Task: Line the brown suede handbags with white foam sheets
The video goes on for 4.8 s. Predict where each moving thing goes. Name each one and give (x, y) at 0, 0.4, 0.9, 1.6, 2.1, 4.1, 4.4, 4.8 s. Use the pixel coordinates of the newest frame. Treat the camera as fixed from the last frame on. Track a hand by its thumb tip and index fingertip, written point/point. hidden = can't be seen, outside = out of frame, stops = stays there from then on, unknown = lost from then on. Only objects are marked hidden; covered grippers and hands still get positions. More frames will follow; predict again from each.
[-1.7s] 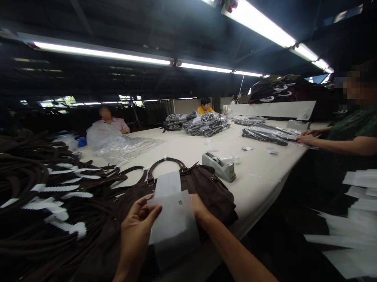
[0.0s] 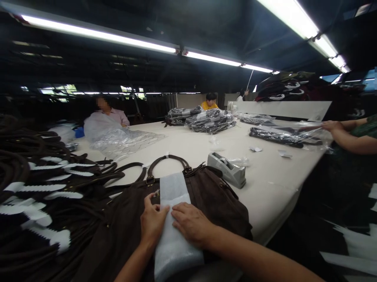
piece of clear tape: hidden hidden hidden hidden hidden (246, 170) (247, 175) (189, 197)
left hand: (166, 205)/(154, 194) (162, 201)/(162, 196) (165, 219)/(176, 204) (165, 216)/(170, 196) (170, 221)/(180, 211) unknown
right hand: (172, 224)/(169, 216) (174, 222)/(168, 217) (184, 196)/(182, 197) (170, 191)/(172, 191) (173, 191)/(175, 188) (249, 170)/(252, 174) (250, 175)/(252, 178) (191, 195)/(194, 199)

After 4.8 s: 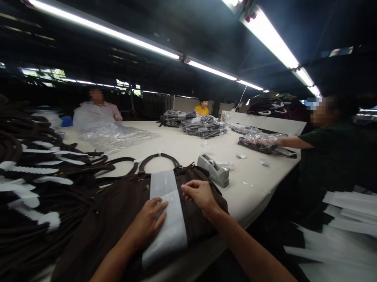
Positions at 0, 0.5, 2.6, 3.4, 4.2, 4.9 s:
piece of clear tape: (180, 188) (162, 197) (165, 201) hidden hidden hidden
left hand: (166, 213)/(169, 204) (164, 213)/(170, 205) (164, 214)/(171, 212) (164, 218)/(169, 212) unknown
right hand: (182, 186)/(184, 190) (163, 193)/(164, 194) (164, 203)/(172, 204) (161, 199)/(155, 198) (210, 166)/(207, 163) (220, 168)/(223, 168)

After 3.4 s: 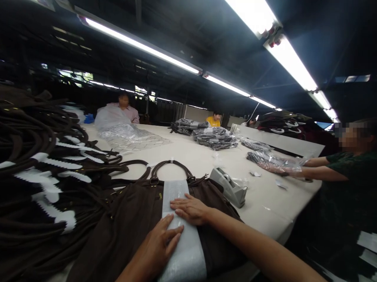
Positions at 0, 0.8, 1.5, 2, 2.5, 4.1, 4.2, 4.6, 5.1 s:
piece of clear tape: hidden hidden (236, 183) (244, 186) (248, 198) hidden (168, 223) hidden hidden
right hand: (176, 212)/(168, 209) (230, 182)/(226, 178) (236, 184)/(240, 186) (248, 186)/(251, 191) (249, 195)/(249, 200) unknown

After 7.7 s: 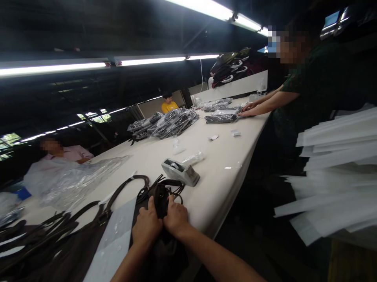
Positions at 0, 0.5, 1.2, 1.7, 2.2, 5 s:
brown suede handbag: (115, 244) (105, 271) outside outside outside outside
white foam sheet: (114, 243) (105, 271) outside outside outside outside
left hand: (157, 215)/(151, 200) (168, 241)/(170, 232) (183, 275)/(183, 247) outside/(184, 268) outside outside
right hand: (167, 219)/(170, 200) (168, 205)/(169, 198) (157, 222)/(154, 209) (163, 228)/(163, 211) (145, 227)/(145, 219) outside

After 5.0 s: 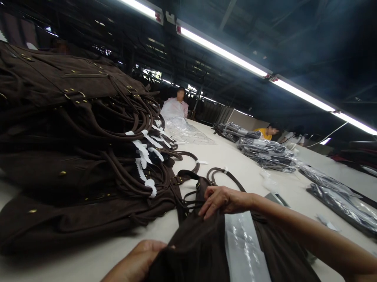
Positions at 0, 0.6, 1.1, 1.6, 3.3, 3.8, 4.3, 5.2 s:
brown suede handbag: (239, 247) (225, 246) (224, 245) (224, 263) outside (244, 259) (236, 240) (238, 243)
white foam sheet: (244, 249) (228, 246) (229, 244) (227, 266) outside (248, 265) (237, 243) (237, 238)
left hand: (172, 247)/(166, 252) (154, 208)/(155, 212) (146, 228)/(143, 239) (152, 236)/(147, 233) (310, 193)/(240, 168) unknown
right hand: (215, 217)/(205, 224) (186, 218)/(178, 217) (185, 199)/(193, 198) (179, 201)/(184, 197) outside/(272, 267) unknown

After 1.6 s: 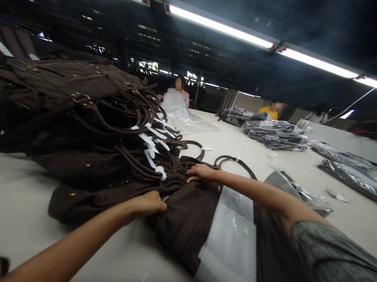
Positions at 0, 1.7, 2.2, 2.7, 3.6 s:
brown suede handbag: (230, 229) (255, 243) (238, 219) (229, 206) (240, 211)
white foam sheet: (233, 231) (262, 250) (242, 223) (231, 208) (239, 208)
left hand: (166, 210)/(162, 208) (285, 155)/(231, 145) unknown
right hand: (188, 184)/(192, 181) (273, 253)/(274, 232) unknown

